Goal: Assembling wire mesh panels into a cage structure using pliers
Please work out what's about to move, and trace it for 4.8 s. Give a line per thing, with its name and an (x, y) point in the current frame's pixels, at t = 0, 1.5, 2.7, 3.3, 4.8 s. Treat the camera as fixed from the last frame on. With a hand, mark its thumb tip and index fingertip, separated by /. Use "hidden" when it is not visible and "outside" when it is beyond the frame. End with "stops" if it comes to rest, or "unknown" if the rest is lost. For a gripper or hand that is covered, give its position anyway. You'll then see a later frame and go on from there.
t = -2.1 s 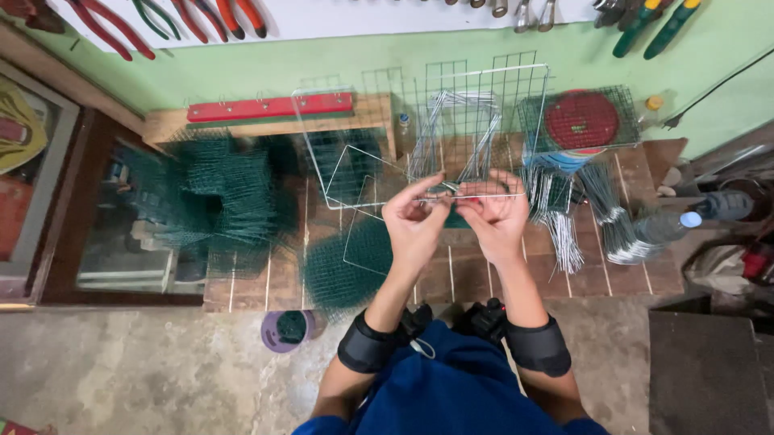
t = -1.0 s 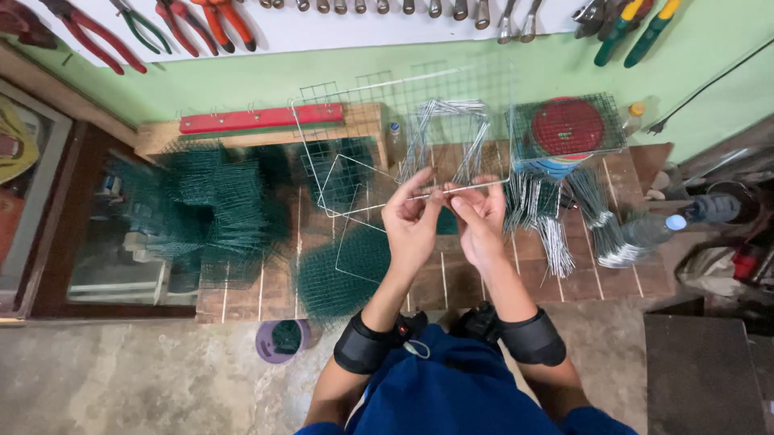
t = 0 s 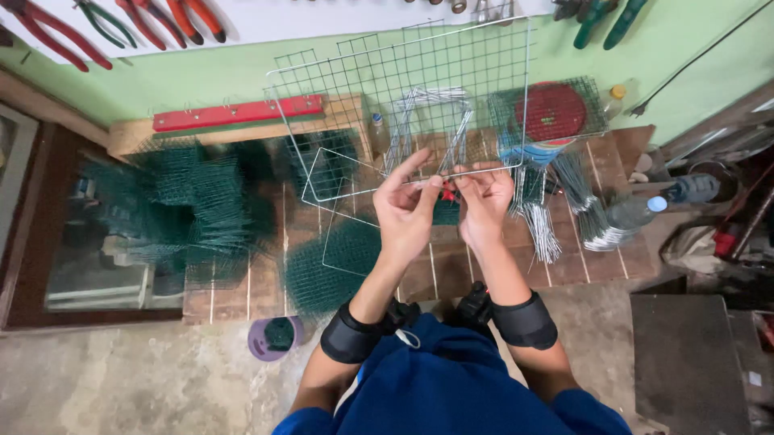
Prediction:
left hand: (439, 181)/(427, 152) (413, 180)/(397, 151) (409, 182)/(402, 164) (408, 185)/(398, 163) (482, 174)/(477, 158)
right hand: (460, 178)/(476, 166) (454, 187)/(471, 161) (434, 182)/(443, 171) (443, 194)/(458, 144) (519, 170)/(530, 137)

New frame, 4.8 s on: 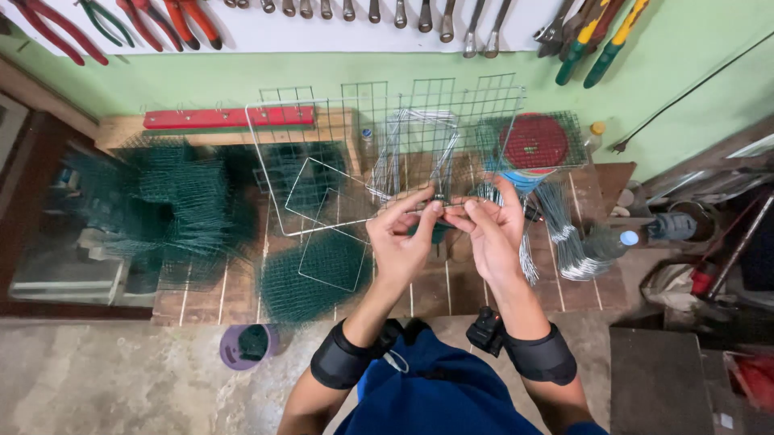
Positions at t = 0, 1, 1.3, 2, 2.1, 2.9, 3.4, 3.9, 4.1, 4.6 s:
left hand: (434, 205)/(431, 189) (448, 211)/(442, 189) (459, 217)/(440, 185) (462, 220)/(461, 200) (461, 217)/(459, 201) (438, 204)/(422, 170) (444, 211)/(435, 183) (438, 218)/(433, 198) (437, 220)/(435, 204) (419, 224)/(413, 186)
right hand: (473, 203)/(486, 173) (482, 207)/(489, 190) (476, 213)/(490, 192) (470, 219)/(487, 214) (467, 217)/(484, 214) (468, 207)/(476, 199) (475, 209)/(498, 200) (466, 215)/(489, 203) (465, 215)/(488, 206) (456, 225)/(472, 185)

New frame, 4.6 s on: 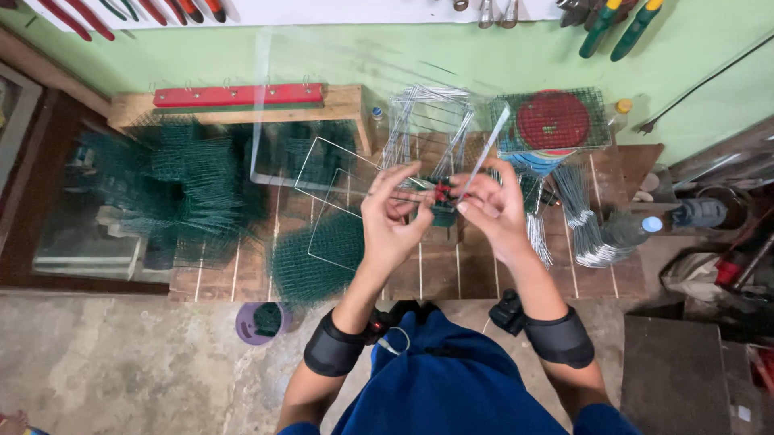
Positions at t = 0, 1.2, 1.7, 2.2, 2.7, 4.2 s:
left hand: (424, 203)/(419, 164) (426, 211)/(425, 190) (416, 201)/(409, 196) (421, 211)/(417, 184) (419, 217)/(412, 179) (355, 186)/(360, 168)
right hand: (462, 205)/(480, 163) (482, 191)/(490, 166) (471, 196)/(482, 175) (473, 195)/(484, 174) (471, 198)/(480, 176) (417, 185)/(428, 170)

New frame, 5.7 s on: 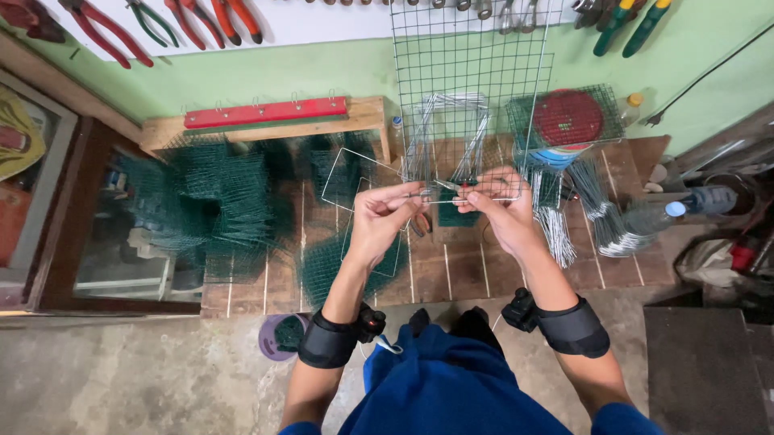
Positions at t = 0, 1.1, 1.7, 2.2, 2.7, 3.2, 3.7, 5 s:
left hand: (417, 203)/(422, 185) (423, 205)/(421, 185) (429, 204)/(426, 186) (432, 201)/(426, 184) (441, 216)/(440, 185) (439, 218)/(435, 194) (433, 209)/(434, 186) (457, 224)/(449, 175)

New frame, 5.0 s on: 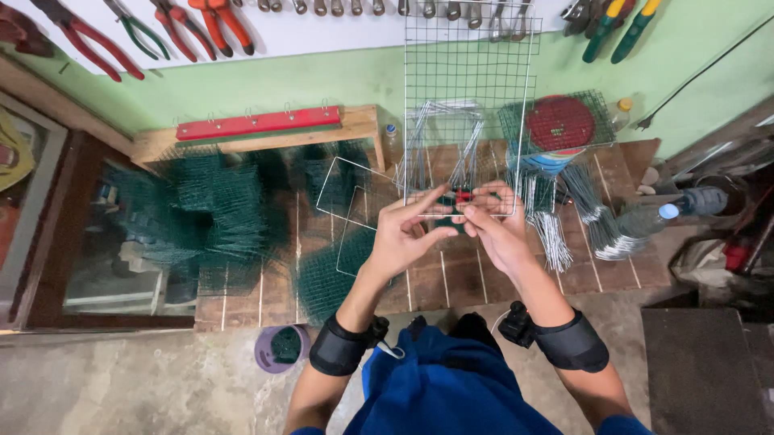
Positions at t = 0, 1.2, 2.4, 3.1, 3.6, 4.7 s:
left hand: (451, 232)/(442, 184) (439, 219)/(431, 188) (430, 215)/(420, 186) (434, 215)/(425, 191) (437, 216)/(435, 195) (429, 209)/(418, 185)
right hand: (472, 210)/(481, 192) (462, 213)/(476, 194) (448, 215)/(465, 189) (447, 214)/(468, 192) (454, 214)/(478, 202) (458, 212)/(468, 187)

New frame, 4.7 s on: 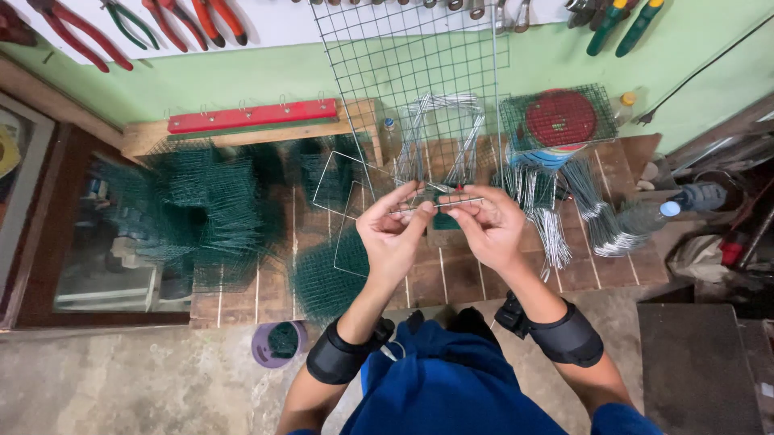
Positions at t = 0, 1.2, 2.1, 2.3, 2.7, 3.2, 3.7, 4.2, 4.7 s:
left hand: (426, 207)/(415, 182) (434, 204)/(428, 186) (413, 200)/(396, 167) (414, 205)/(399, 172) (431, 210)/(417, 173) (436, 210)/(424, 179) (441, 207)/(431, 185) (431, 203)/(420, 179) (431, 204)/(420, 176)
right hand: (457, 211)/(467, 185) (460, 200)/(476, 196) (463, 205)/(462, 180) (459, 203)/(461, 186) (452, 210)/(458, 203) (460, 206)/(466, 201) (465, 202)/(489, 187) (472, 205)/(510, 170) (467, 207)/(498, 177)

